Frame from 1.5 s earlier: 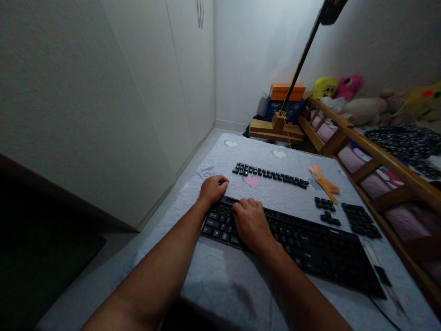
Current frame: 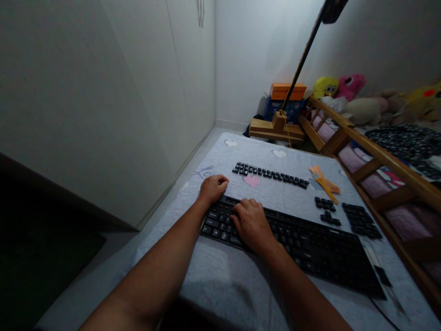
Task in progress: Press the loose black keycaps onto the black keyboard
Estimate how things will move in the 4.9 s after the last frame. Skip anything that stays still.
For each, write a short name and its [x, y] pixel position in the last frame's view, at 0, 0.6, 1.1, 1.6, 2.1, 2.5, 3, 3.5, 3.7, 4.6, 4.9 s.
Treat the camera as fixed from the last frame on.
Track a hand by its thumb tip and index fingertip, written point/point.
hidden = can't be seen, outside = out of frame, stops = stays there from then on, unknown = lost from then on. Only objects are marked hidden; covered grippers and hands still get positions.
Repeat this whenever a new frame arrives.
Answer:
right hand: [233, 216]/[234, 214] [234, 215]/[234, 215] [235, 214]/[233, 216] [236, 214]/[233, 218] [236, 215]/[233, 218] [241, 217]/[234, 217] [250, 209]/[240, 209] [256, 183]/[253, 181] [253, 178]/[251, 174] [247, 174]/[246, 173] [247, 175]/[246, 174]

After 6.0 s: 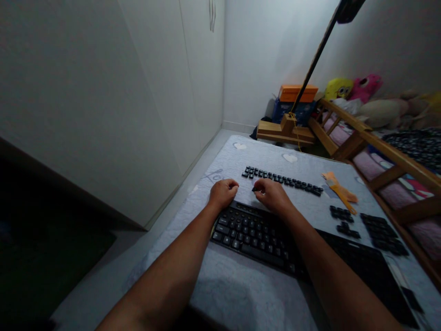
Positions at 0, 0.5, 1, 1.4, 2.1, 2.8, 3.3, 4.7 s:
black keycap: [254, 189] [245, 217] [242, 218] [241, 218] [239, 218] [239, 217] [238, 216] hidden
right hand: [257, 193]/[255, 190] [247, 222]/[242, 218] [245, 222]/[240, 218] [242, 220]/[239, 219] [241, 222]/[237, 219] [241, 220]/[239, 221] [240, 218]/[238, 219] [239, 213]/[238, 219]

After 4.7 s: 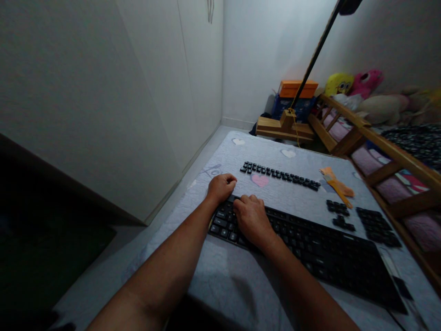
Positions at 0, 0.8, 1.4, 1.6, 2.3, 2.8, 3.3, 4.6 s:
right hand: [236, 207]/[236, 212] [237, 210]/[237, 212] [237, 209]/[236, 211] [236, 211]/[236, 210] [240, 205]/[239, 205] [257, 182]/[257, 183] [254, 175]/[253, 171] [250, 178]/[247, 175]

